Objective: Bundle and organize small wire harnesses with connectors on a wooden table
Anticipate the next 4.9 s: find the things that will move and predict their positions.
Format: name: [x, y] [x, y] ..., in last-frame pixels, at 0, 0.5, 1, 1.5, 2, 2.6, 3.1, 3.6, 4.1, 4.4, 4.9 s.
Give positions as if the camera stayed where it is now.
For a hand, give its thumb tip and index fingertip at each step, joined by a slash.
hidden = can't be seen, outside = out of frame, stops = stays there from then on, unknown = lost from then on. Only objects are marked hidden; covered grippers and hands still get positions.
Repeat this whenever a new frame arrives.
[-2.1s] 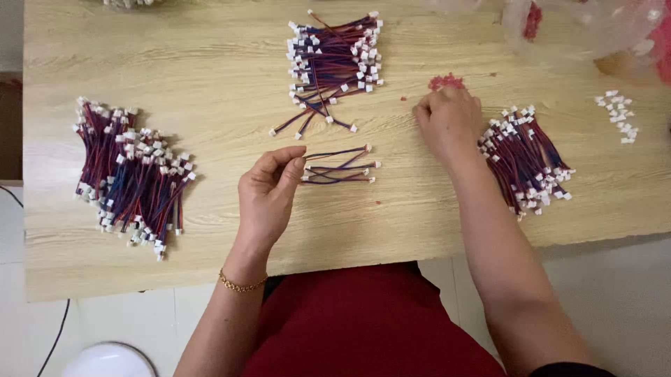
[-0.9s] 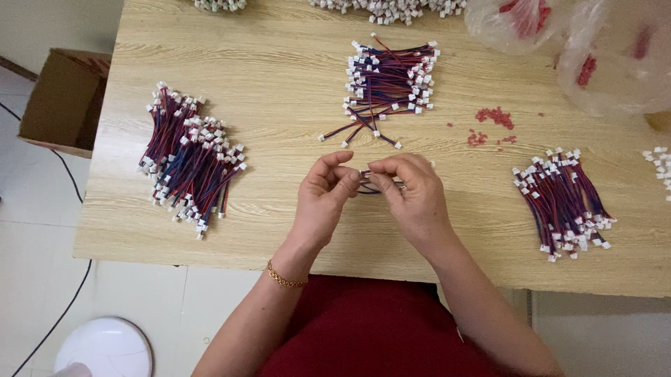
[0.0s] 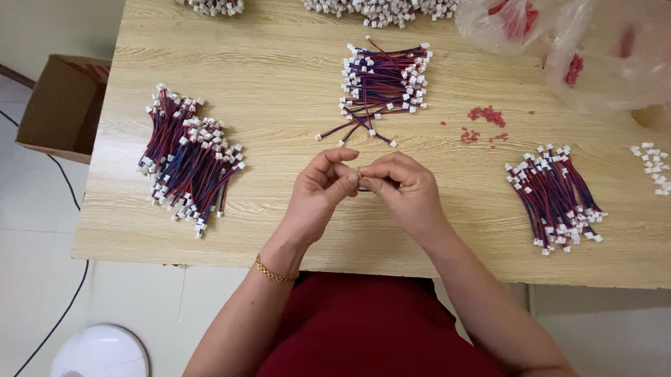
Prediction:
red and blue wire harness: [363, 178] [368, 179] [381, 174] [380, 176] [380, 176] [380, 176] hidden hidden hidden hidden hidden
red and blue wire harness: [369, 129] [369, 129] [369, 129] [369, 129] [371, 128] [376, 126] [354, 154] [349, 173] [361, 178] [364, 175] [359, 168]
left hand: [357, 175]/[355, 155] [363, 182]/[364, 161] [351, 173]/[354, 165] [321, 143]/[321, 132] [344, 116]/[348, 104] [345, 121]/[344, 115] [327, 155]/[328, 147] [343, 175]/[337, 159] [358, 178]/[353, 158] [367, 186]/[361, 163] [335, 171]/[336, 164]
right hand: [358, 179]/[361, 172] [370, 182]/[368, 173] [416, 203]/[415, 198] [410, 210]/[413, 207] [435, 199]/[433, 191] [420, 187]/[419, 179] [374, 171]/[372, 161] [352, 178]/[348, 171] [362, 183]/[364, 174] [372, 192]/[370, 181] [380, 166]/[371, 157]

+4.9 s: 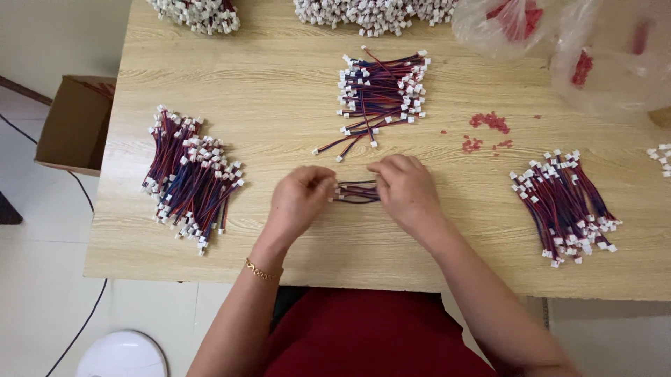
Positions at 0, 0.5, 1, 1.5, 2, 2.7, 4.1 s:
red and blue wire harness: [344, 138] [346, 140] [344, 139] [351, 144] [363, 153] [404, 143] [396, 148]
left hand: [333, 185]/[334, 178] [317, 152]/[314, 147] [318, 158]/[316, 151] [328, 166]/[328, 156] [343, 180]/[342, 169] [374, 159]/[378, 148] [363, 157]/[367, 148]
right hand: [379, 178]/[369, 170] [446, 142]/[450, 137] [456, 126]/[461, 127] [480, 133]/[475, 124] [483, 141]/[481, 130] [450, 163]/[452, 162] [463, 152]/[469, 153]

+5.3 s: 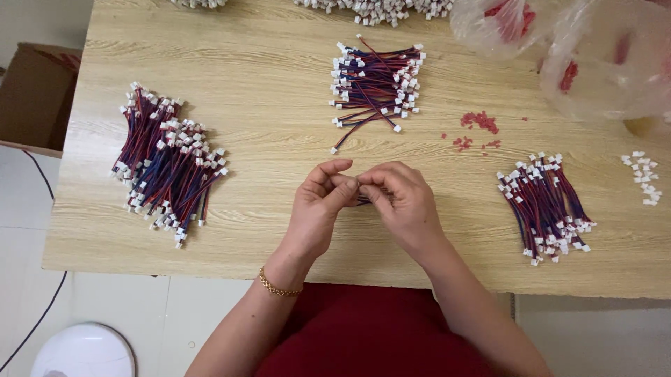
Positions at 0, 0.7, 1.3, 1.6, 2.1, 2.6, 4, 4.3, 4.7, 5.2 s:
red and blue wire harness: [359, 184] [352, 188] [344, 184] [351, 185] hidden hidden hidden hidden hidden hidden
red and blue wire harness: [358, 125] [358, 125] [358, 125] [358, 125] [353, 135] [349, 146] [366, 173] [362, 169] [354, 168] [355, 170]
left hand: [352, 182]/[348, 165] [348, 186]/[344, 168] [339, 187]/[340, 172] [334, 166]/[325, 150] [322, 146]/[321, 140] [321, 162]/[323, 153] [339, 176]/[340, 167] [343, 172]/[347, 163] [342, 170]/[340, 156] [344, 169]/[341, 155]
right hand: [360, 185]/[360, 180] [353, 191]/[353, 183] [349, 185]/[345, 175] [375, 192]/[363, 187] [469, 156]/[468, 147] [453, 171]/[452, 162] [434, 164]/[439, 162] [382, 172]/[378, 165] [359, 168]/[358, 164] [361, 172]/[362, 161]

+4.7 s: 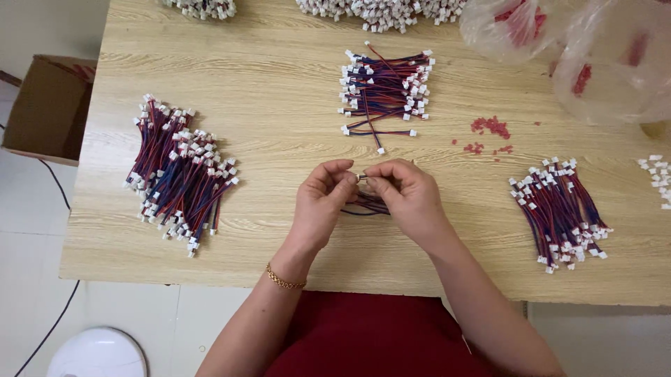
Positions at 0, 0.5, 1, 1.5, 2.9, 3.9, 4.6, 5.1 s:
red and blue wire harness: [369, 123] [369, 123] [369, 123] [369, 123] [382, 133] [372, 168] [374, 176] [354, 176]
left hand: [353, 178]/[350, 164] [355, 178]/[351, 164] [355, 182]/[350, 166] [354, 184]/[350, 166] [344, 145]/[340, 127] [338, 171]/[337, 167] [343, 174]/[343, 171] [343, 166]/[348, 163]
right hand: [370, 178]/[369, 173] [373, 181]/[373, 170] [363, 188]/[359, 178] [361, 191]/[360, 182] [394, 162]/[391, 153] [472, 167]/[468, 159] [453, 151]/[457, 152] [360, 187]/[359, 172]

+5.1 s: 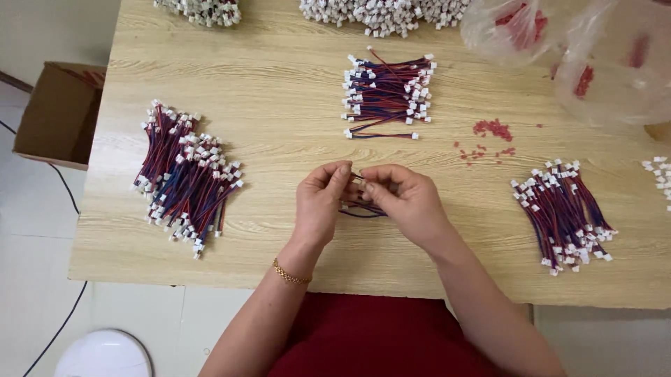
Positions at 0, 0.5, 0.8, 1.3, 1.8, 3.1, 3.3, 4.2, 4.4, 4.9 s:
red and blue wire harness: [358, 178] [361, 179] [360, 180] [360, 183] [367, 187] [385, 178] stops
red and blue wire harness: [382, 135] [382, 135] [382, 135] [382, 135] [382, 135] [384, 142] [381, 149] [364, 176] stops
left hand: [347, 168]/[352, 165] [352, 176]/[348, 163] [355, 179]/[351, 166] [355, 179]/[354, 167] [358, 191]/[360, 176] [352, 147]/[350, 144] [348, 156]/[350, 153] [355, 169]/[352, 150] stops
right hand: [364, 189]/[362, 174] [364, 182]/[362, 174] [364, 184]/[362, 175] [361, 186]/[362, 178] [367, 194]/[364, 185] [427, 178]/[429, 164] [399, 183]/[398, 169] [367, 180]/[368, 171] [361, 179]/[364, 171] [366, 177]/[368, 170]

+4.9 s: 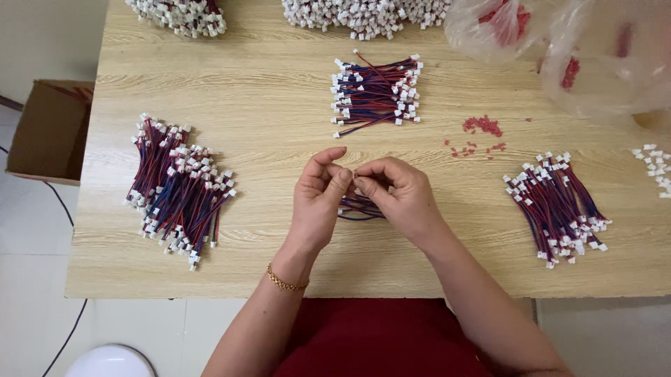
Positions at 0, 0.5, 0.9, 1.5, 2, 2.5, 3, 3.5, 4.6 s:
red and blue wire harness: [365, 125] [365, 125] [365, 125] [365, 125] [365, 125] [370, 125] [360, 125] [353, 160] [353, 171]
left hand: [347, 171]/[343, 151] [355, 176]/[355, 158] [351, 180]/[350, 162] [351, 186]/[351, 164] [341, 175]/[339, 179] [341, 146]/[336, 134] [332, 141]/[331, 138] [338, 160]/[343, 157] [347, 167]/[344, 158]
right hand: [357, 179]/[359, 172] [357, 184]/[359, 177] [354, 190]/[354, 182] [355, 195]/[352, 187] [454, 170]/[454, 159] [456, 159]/[459, 155] [450, 149]/[456, 150] [365, 178]/[365, 164] [353, 176]/[355, 170]

